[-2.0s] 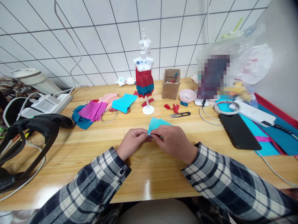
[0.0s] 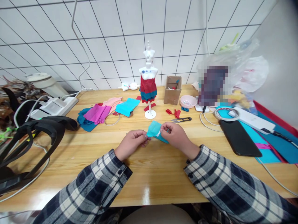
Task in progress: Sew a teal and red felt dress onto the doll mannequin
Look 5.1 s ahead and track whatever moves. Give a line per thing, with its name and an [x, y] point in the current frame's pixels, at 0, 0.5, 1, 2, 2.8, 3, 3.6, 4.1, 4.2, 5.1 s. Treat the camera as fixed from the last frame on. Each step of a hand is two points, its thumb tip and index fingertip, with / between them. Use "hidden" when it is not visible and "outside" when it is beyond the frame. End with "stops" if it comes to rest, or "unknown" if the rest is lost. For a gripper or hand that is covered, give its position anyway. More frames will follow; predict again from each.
teal fabric strip: [156, 131] [156, 135] [157, 135] [153, 135] [152, 135] [152, 135] [151, 135] [152, 135] [152, 135] [153, 130]
small white paper strip: [159, 133] [166, 122] [173, 83] [156, 154] stops
left hand: [150, 137]/[150, 142] [141, 135]/[138, 133] [147, 143]/[151, 130] [144, 139]/[143, 138] [146, 140]/[143, 139] [146, 139]/[143, 139] [144, 138]/[140, 135] [148, 143]/[150, 141] [147, 142]/[149, 141] [157, 147]/[153, 139]
right hand: [162, 132]/[161, 133] [167, 120]/[168, 121] [176, 80]/[175, 82] [167, 132]/[162, 130] [158, 139]/[160, 136] [158, 140]/[161, 136] [158, 139]/[162, 137] [158, 139]/[160, 136] [157, 141]/[158, 135] [162, 128]/[160, 127]

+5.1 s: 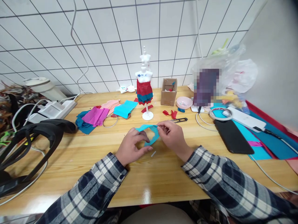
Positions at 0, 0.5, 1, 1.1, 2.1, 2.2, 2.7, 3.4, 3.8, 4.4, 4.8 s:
teal fabric strip: [150, 131] [138, 132] [134, 133] [134, 137] [132, 137] [131, 137] [132, 141] [134, 144] [137, 147] [146, 154] [140, 151]
black thread snips: [179, 120] [179, 120] [179, 120] [179, 120] [179, 120] [179, 120] [179, 120] [175, 124] [163, 128] [160, 136] [158, 130]
small white paper strip: [153, 154] [153, 154] hidden hidden [161, 150] [160, 150] hidden hidden hidden hidden hidden
left hand: [154, 147]/[151, 140] [139, 131]/[140, 126] [137, 131]/[140, 127] [137, 132]/[140, 128] [134, 127]/[135, 125] [132, 125]/[135, 125] [135, 129]/[136, 127] [138, 131]/[140, 135] [144, 134]/[145, 136] [153, 143]/[156, 144] [149, 137]/[149, 141]
right hand: [158, 128]/[156, 128] [156, 159]/[150, 150] [157, 154]/[156, 155] [159, 153]/[158, 155] [164, 148]/[162, 150] [166, 147]/[162, 149] [171, 86]/[169, 86] [177, 123]/[176, 123] [163, 128]/[161, 127] [152, 137]/[153, 139] [156, 133]/[155, 134]

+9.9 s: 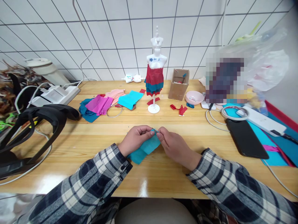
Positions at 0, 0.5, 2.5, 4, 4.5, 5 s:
teal fabric strip: [146, 147] [146, 147] [160, 156] [149, 151] [151, 151] [147, 142]
black thread snips: [156, 131] [157, 131] [164, 139] [162, 133] [163, 131] [165, 131]
left hand: [156, 133]/[156, 135] [156, 132]/[155, 135] [154, 147]/[149, 146] [158, 147]/[158, 146] [161, 148]/[159, 148] [156, 139]/[152, 140]
right hand: [158, 135]/[160, 139] [157, 135]/[160, 140] [158, 146]/[163, 147] [154, 142]/[156, 135] [156, 134]/[158, 137] [155, 137]/[156, 135]

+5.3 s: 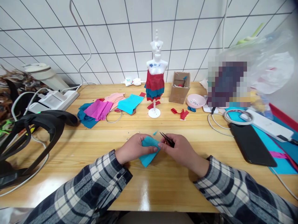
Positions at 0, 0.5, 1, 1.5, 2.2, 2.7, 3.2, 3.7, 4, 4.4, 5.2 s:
teal fabric strip: [149, 151] [146, 146] [145, 146] [146, 148] stops
black thread snips: [168, 139] [163, 133] [158, 139] stops
left hand: [159, 150]/[155, 149] [154, 141]/[153, 141] [154, 140]/[153, 140] [156, 144]/[156, 143] [156, 142]/[155, 143] [155, 142]/[154, 143] [156, 144]/[156, 144] [156, 144]/[154, 145] [156, 142]/[155, 144] [156, 144]/[155, 146] [156, 144]/[154, 143]
right hand: [159, 145]/[162, 147] [164, 136]/[158, 139] [161, 139]/[159, 147] [161, 139]/[160, 148] [161, 139]/[162, 149] stops

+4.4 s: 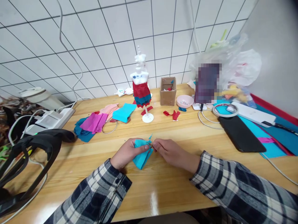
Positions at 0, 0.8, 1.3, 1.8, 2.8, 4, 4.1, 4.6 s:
left hand: [151, 148]/[151, 150] [151, 148]/[150, 148] [153, 151]/[151, 150] [150, 149]/[149, 143] [152, 151]/[152, 142] [152, 154]/[151, 134] [153, 154]/[151, 133] [150, 146]/[149, 134]

